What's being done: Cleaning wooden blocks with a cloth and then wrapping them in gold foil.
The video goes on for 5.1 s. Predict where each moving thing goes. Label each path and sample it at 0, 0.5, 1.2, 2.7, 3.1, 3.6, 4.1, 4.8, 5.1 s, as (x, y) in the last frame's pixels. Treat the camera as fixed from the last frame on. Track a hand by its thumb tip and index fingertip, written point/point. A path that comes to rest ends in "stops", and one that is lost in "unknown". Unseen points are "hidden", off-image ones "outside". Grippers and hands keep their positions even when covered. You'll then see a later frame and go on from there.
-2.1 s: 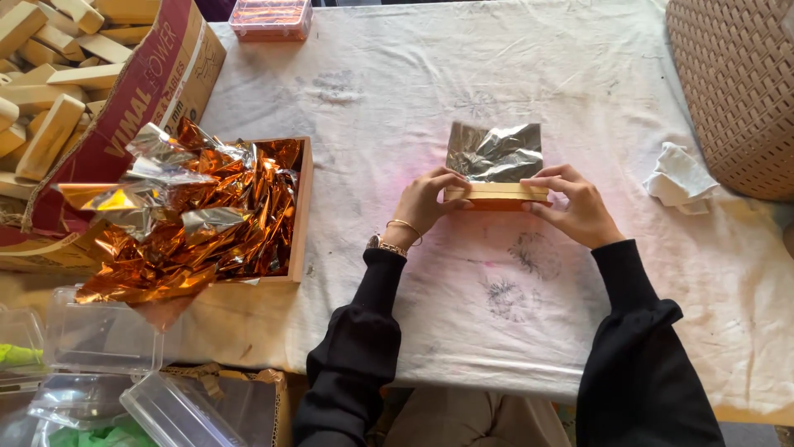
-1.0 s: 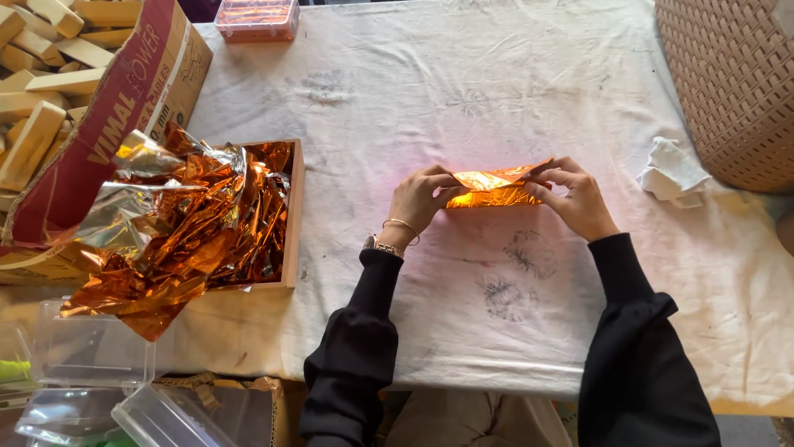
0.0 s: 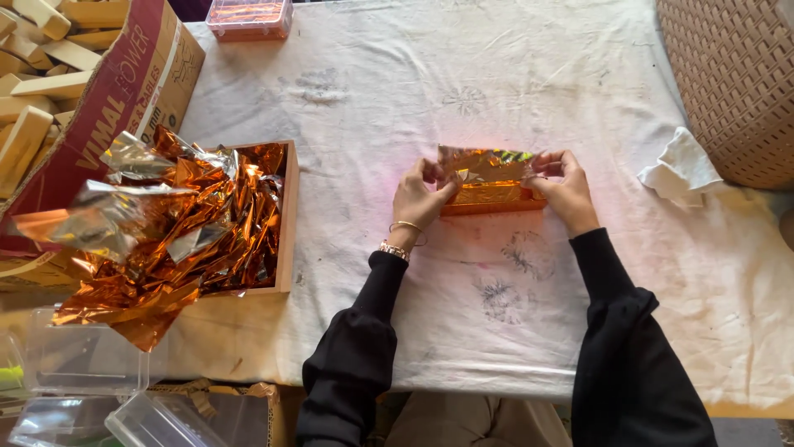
left hand: (456, 180)/(442, 180) (468, 182)/(436, 134) (465, 186)/(472, 174) (465, 169)/(461, 168) (462, 170)/(460, 168) (464, 188)/(462, 174) (458, 181)/(450, 164) (466, 215)/(466, 181) (465, 214)/(463, 190)
right hand: (526, 177)/(539, 164) (524, 184)/(560, 158) (533, 185)/(526, 156) (480, 224)/(485, 194) (480, 217)/(480, 177) (482, 218)/(483, 178) (484, 213)/(482, 186) (485, 217)/(484, 193) (511, 216)/(504, 191)

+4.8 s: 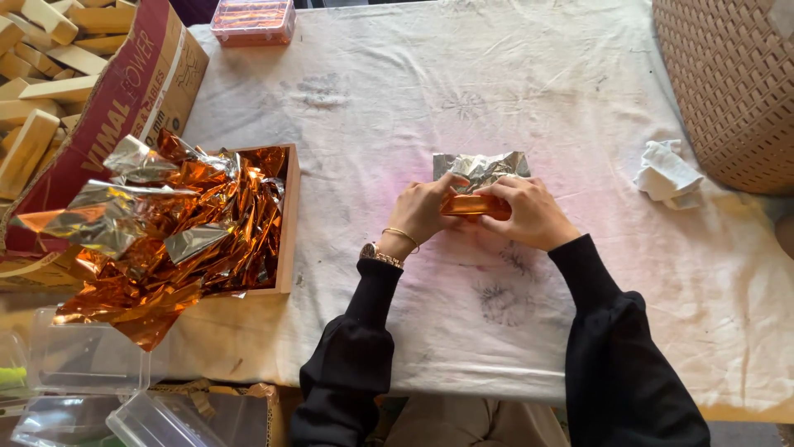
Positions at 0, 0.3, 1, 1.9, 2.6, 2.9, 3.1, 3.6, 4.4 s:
left hand: (465, 217)/(465, 182) (464, 216)/(462, 191) (460, 194)/(456, 184) (456, 183)/(433, 162) (464, 196)/(457, 184) (462, 195)/(455, 193) (462, 196)/(455, 194) (461, 196)/(450, 200) (465, 199)/(464, 190)
right hand: (484, 218)/(483, 194) (510, 217)/(503, 193) (511, 190)/(514, 175) (496, 223)/(494, 194) (498, 226)/(496, 197) (511, 206)/(529, 155) (521, 203)/(542, 147) (528, 204)/(536, 145) (527, 198)/(523, 187)

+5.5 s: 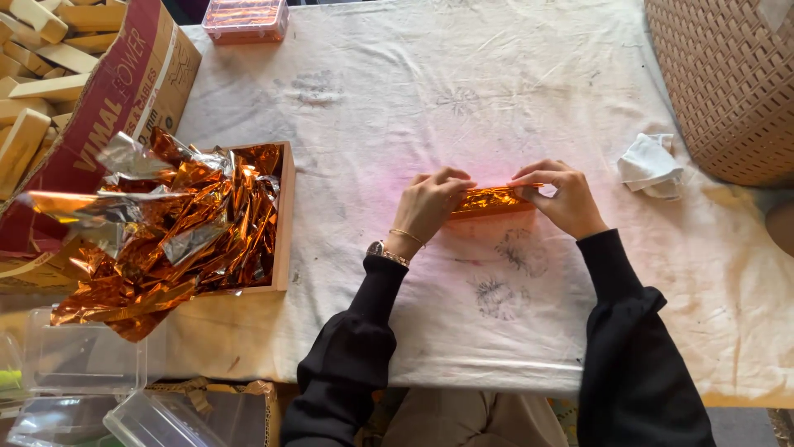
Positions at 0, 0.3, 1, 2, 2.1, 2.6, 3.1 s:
wooden block with gold foil wrapper: (489, 201) (493, 201) (492, 199) (423, 131) (403, 118) (367, 126) (368, 121)
left hand: (469, 194)/(473, 188) (478, 209)/(475, 202) (474, 206)/(472, 189) (415, 151)/(403, 144) (399, 131)/(386, 131) (356, 134)/(344, 136) (360, 119)/(351, 120)
right hand: (521, 193)/(512, 181) (521, 195)/(512, 182) (519, 194)/(510, 181) (512, 197)/(521, 165) (511, 199)/(522, 165) stops

